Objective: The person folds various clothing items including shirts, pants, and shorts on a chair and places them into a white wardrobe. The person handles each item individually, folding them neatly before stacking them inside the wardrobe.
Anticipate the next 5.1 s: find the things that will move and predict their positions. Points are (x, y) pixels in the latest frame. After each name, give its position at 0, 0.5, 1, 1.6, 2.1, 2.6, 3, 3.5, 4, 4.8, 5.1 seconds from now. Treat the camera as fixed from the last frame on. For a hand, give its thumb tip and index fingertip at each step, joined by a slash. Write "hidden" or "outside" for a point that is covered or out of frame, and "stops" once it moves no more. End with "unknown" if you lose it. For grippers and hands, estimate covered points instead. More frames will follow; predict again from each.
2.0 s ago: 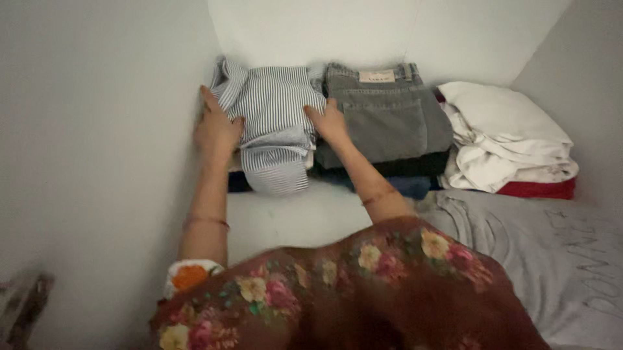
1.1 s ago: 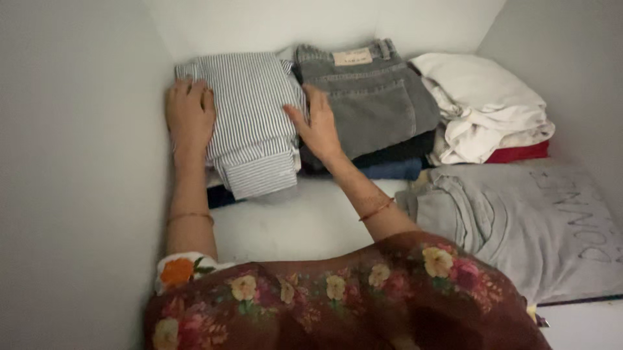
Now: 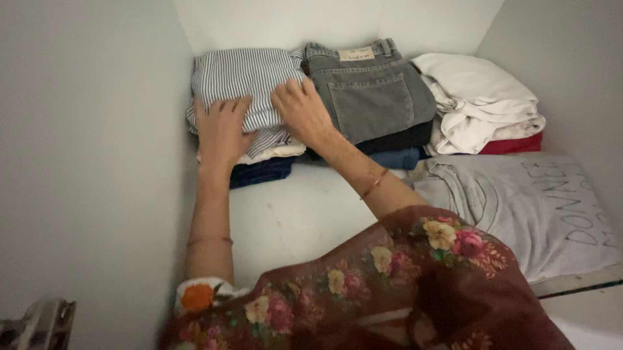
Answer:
folded striped shirt: (247, 92) (248, 96) (246, 111) stops
left hand: (254, 137)/(249, 99) (243, 136)/(241, 107) (241, 169)/(237, 131) (482, 330)/(453, 275) outside unknown
right hand: (288, 112)/(278, 95) (294, 136)/(269, 111) (335, 167)/(312, 145) (523, 343)/(520, 304) outside unknown

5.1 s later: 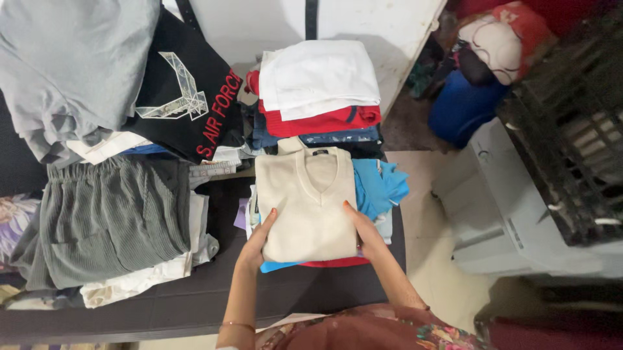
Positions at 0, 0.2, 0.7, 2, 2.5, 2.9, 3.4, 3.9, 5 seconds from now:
cream V-neck sweater: (308, 206) (307, 208) (316, 246) outside outside outside hidden hidden hidden
left hand: (275, 210)/(278, 214) (278, 202)/(277, 211) (269, 248)/(285, 249) outside outside unknown
right hand: (346, 204)/(335, 210) (340, 194)/(340, 188) (344, 226)/(342, 208) outside outside unknown

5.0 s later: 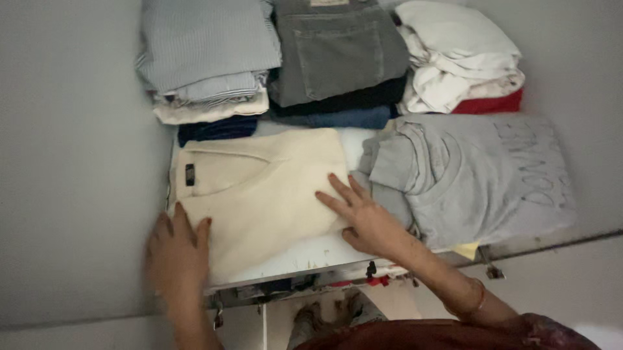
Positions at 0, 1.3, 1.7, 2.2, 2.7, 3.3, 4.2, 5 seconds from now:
left hand: (208, 217)/(176, 205) outside outside unknown
right hand: (349, 231)/(317, 191) outside unknown

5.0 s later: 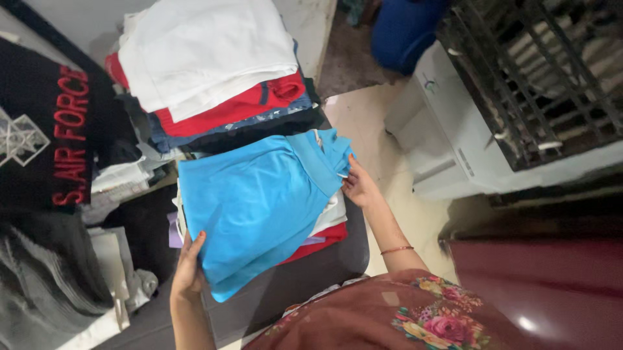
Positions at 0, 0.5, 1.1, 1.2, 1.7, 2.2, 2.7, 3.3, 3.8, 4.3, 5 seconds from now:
bright blue garment: (258, 204) (261, 213) (259, 233) (254, 237) outside outside outside outside hidden hidden hidden
left hand: (205, 234)/(201, 219) (216, 248)/(211, 231) (225, 271)/(216, 254) (225, 279)/(216, 260) outside outside outside outside outside unknown
right hand: (352, 155)/(341, 160) (326, 161)/(335, 148) (297, 174)/(306, 149) (294, 170)/(305, 151) (204, 322)/(205, 293) outside outside outside unknown

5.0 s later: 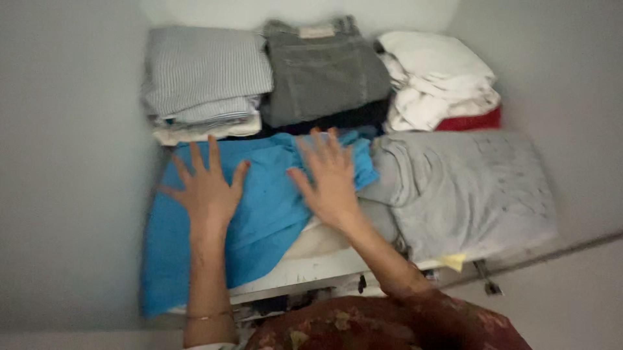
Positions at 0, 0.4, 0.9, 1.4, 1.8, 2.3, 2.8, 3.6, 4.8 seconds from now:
left hand: (242, 165)/(209, 141) (258, 185)/(233, 168) (412, 330)/(400, 276) outside unknown
right hand: (293, 173)/(301, 141) (301, 186)/(309, 158) (445, 331)/(424, 287) outside unknown

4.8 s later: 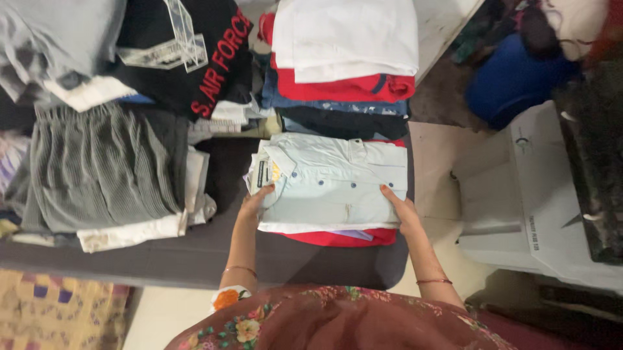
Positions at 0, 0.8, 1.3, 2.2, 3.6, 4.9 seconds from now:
stack of folded shirts with pale blue button shirt on top: (331, 187) (327, 225) (298, 279) outside hidden hidden
left hand: (272, 190)/(272, 186) (267, 246)/(264, 240) (242, 320)/(245, 305) outside unknown
right hand: (384, 189)/(385, 191) (380, 201)/(379, 202) (348, 248)/(346, 236) outside unknown

